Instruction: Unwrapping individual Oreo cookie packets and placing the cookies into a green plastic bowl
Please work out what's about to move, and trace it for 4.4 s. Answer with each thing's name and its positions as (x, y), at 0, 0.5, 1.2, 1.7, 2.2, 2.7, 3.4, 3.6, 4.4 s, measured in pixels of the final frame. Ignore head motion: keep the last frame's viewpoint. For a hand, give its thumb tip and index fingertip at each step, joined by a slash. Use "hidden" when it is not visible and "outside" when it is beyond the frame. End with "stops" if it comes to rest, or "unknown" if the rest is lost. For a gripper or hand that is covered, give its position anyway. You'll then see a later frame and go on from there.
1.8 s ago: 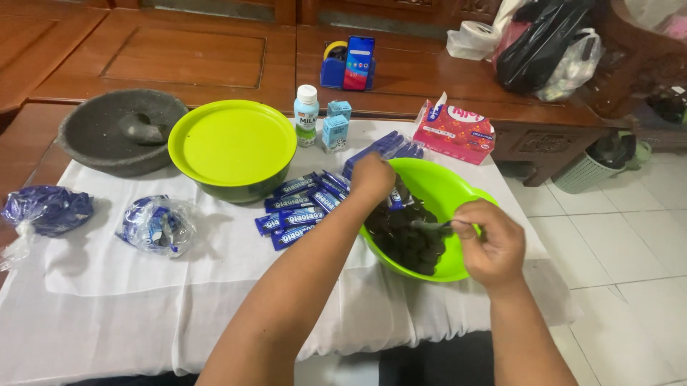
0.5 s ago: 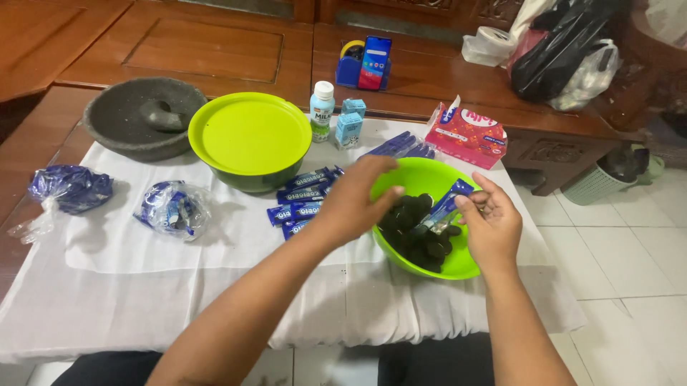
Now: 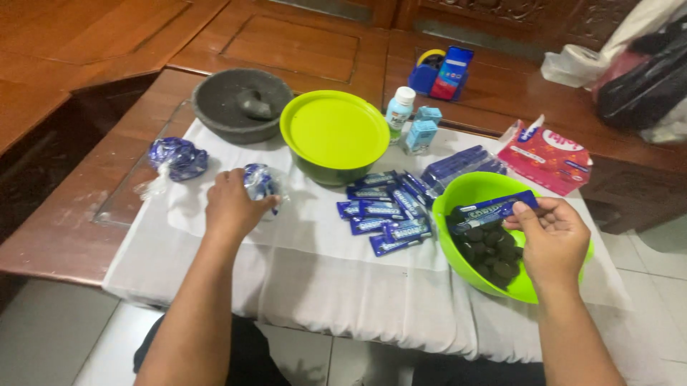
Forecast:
clear plastic bag of wrappers: (259, 187) (268, 189) (281, 201) (285, 200) (285, 190) (274, 179) (273, 184) stops
blue cookie packet: (494, 210) (365, 186) (291, 193) (286, 191) (288, 188) hidden hidden hidden hidden
blue cookie packet: hidden hidden hidden hidden hidden hidden (368, 185) (381, 189) (494, 191)
left hand: (278, 202)/(243, 177) (274, 184)/(259, 180) (287, 187)/(290, 192) (285, 200)/(282, 196) (283, 194)/(282, 190) (259, 183)/(274, 177) (291, 173)/(287, 166) (340, 192)/(340, 169) (467, 172)/(467, 174)
right hand: (521, 208)/(531, 203) (384, 174)/(390, 170) (298, 198)/(302, 204) (303, 202)/(292, 185) (282, 217)/(281, 210) (267, 209)/(274, 185) (381, 195)/(369, 182) (392, 183)/(388, 164) (512, 213)/(516, 214)

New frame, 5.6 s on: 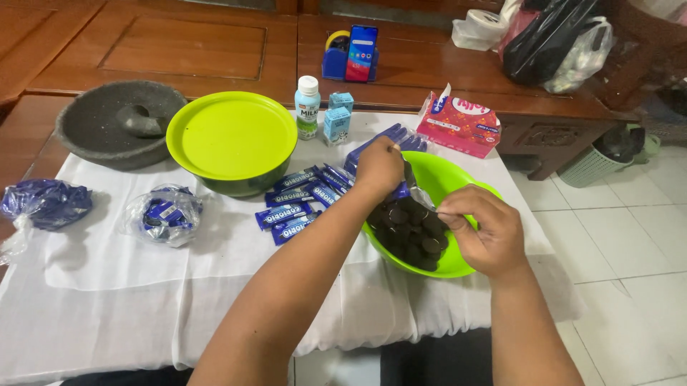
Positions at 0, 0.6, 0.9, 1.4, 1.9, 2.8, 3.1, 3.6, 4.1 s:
clear plastic bag of wrappers: (164, 216) (164, 216) (164, 216) (164, 216) (164, 216) (159, 212) (163, 208) (150, 201) (150, 207)
blue cookie packet: (404, 191) (425, 199) (422, 208) (391, 217) (302, 209) (168, 208) hidden hidden hidden
left hand: (396, 149)/(398, 154) (398, 174)/(396, 184) (406, 167)/(405, 162) (397, 192)/(392, 163) (156, 205)/(115, 188) (151, 193)/(148, 194) (160, 194)/(164, 190) (142, 206)/(160, 203) (156, 205)/(158, 201)
right hand: (442, 207)/(439, 212) (492, 177)/(494, 175) (473, 183)/(475, 178) (404, 205)/(410, 195) (312, 201)/(317, 191) (166, 234)/(172, 234) (150, 278)/(164, 232) (164, 233)/(168, 221) (296, 199)/(290, 193)

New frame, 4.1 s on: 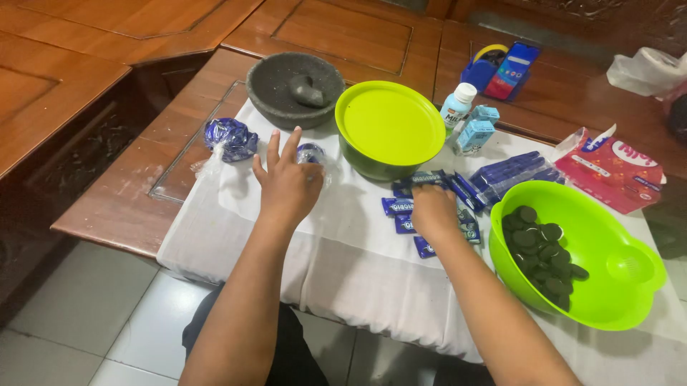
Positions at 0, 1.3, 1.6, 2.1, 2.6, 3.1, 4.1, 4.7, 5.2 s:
clear plastic bag of wrappers: (311, 161) (311, 161) (311, 161) (311, 161) (311, 161) (311, 161) (311, 161) (306, 173) (307, 186)
blue cookie packet: (413, 190) (513, 192) (584, 222) (599, 239) (568, 233) (574, 232) (547, 253) (397, 199) (314, 184)
left hand: (318, 177)/(319, 174) (492, 183)/(488, 181) (558, 245)/(551, 212) (593, 228)/(598, 228) (558, 186)/(557, 189) (557, 190)/(546, 197) (592, 225)/(591, 207) (320, 175)/(288, 159) (313, 162)/(308, 148)
right hand: (421, 204)/(415, 198) (515, 220)/(517, 212) (614, 221)/(608, 217) (611, 233)/(608, 233) (616, 239)/(612, 247) (677, 245)/(676, 247) (559, 237)/(568, 234) (410, 190)/(418, 185) (314, 187)/(311, 184)

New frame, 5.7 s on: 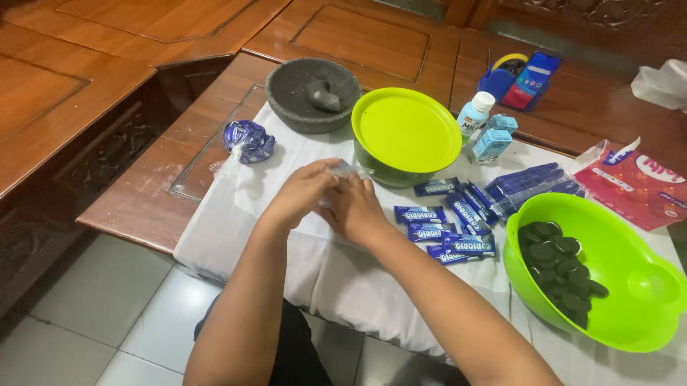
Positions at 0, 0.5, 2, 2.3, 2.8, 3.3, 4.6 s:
blue cookie packet: (420, 214) (420, 214) (472, 214) (547, 236) (560, 258) (568, 253) (554, 242)
left hand: (343, 179)/(349, 171) (322, 183)/(323, 171) (490, 229)/(483, 221) (585, 258)/(584, 226) (617, 237)/(621, 241) (601, 245)/(605, 242) (554, 217)/(544, 226)
right hand: (321, 211)/(326, 196) (336, 207)/(337, 190) (537, 237)/(532, 219) (593, 248)/(592, 243) (638, 244)/(631, 244) (625, 253)/(617, 256) outside

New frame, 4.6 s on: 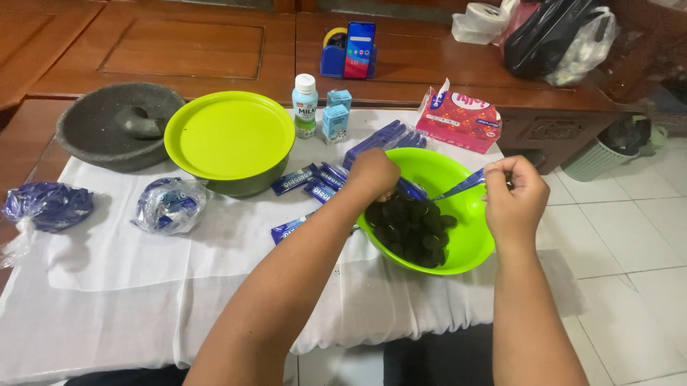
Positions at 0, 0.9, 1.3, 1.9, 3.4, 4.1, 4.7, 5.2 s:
clear plastic bag of wrappers: (171, 205) (171, 205) (171, 205) (171, 205) (169, 198) (175, 202) (135, 200) (132, 202)
blue cookie packet: (413, 191) (412, 186) (418, 173) (420, 170) (207, 196) (191, 198) hidden hidden
left hand: (390, 172)/(388, 181) (385, 157)/(390, 173) (398, 147)/(392, 158) (395, 155)/(394, 160) (156, 217)/(158, 192) (162, 215)/(172, 193) (137, 208)/(153, 185) (155, 212)/(111, 187)
right hand: (493, 170)/(488, 174) (487, 167)/(484, 170) (501, 166)/(499, 166) (505, 162)/(504, 164) (215, 179)/(222, 172) (188, 229)/(187, 222) (252, 207)/(238, 197) (311, 219)/(300, 213)

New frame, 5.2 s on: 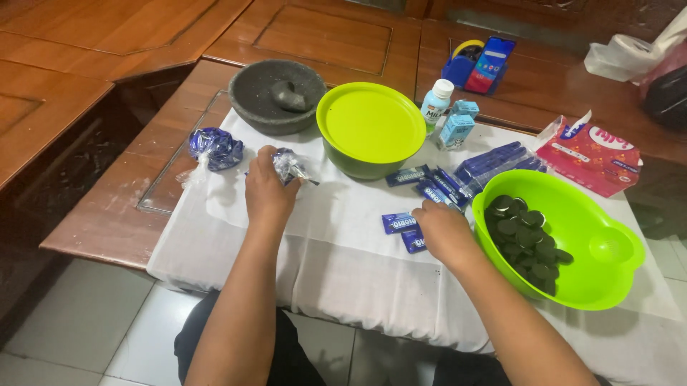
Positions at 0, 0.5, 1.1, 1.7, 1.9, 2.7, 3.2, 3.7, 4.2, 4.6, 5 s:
clear plastic bag of wrappers: (286, 168) (297, 178) (297, 178) (297, 178) (297, 178) (297, 178) (297, 178) (297, 178) (297, 178) (290, 174) (298, 184)
blue cookie packet: (432, 214) (451, 208) (541, 202) (575, 232) (563, 247) (572, 248) (551, 217) (557, 229) (534, 252) (448, 236) (336, 178)
left hand: (297, 182)/(273, 152) (317, 180)/(302, 137) (541, 194)/(531, 181) (576, 218)/(581, 215) (584, 212)/(585, 217) (587, 201)/(588, 204) (527, 179)/(522, 185) (536, 196)/(519, 196) (556, 220)/(546, 206) (300, 179)/(270, 157) (302, 183)/(292, 180)
right hand: (429, 224)/(416, 215) (469, 204)/(475, 193) (552, 235)/(547, 232) (596, 220)/(592, 222) (608, 213)/(598, 221) (618, 215)/(608, 221) (617, 254)/(613, 260) (664, 227)/(660, 228) (546, 232)/(560, 222) (470, 224)/(478, 214) (350, 178)/(358, 171)

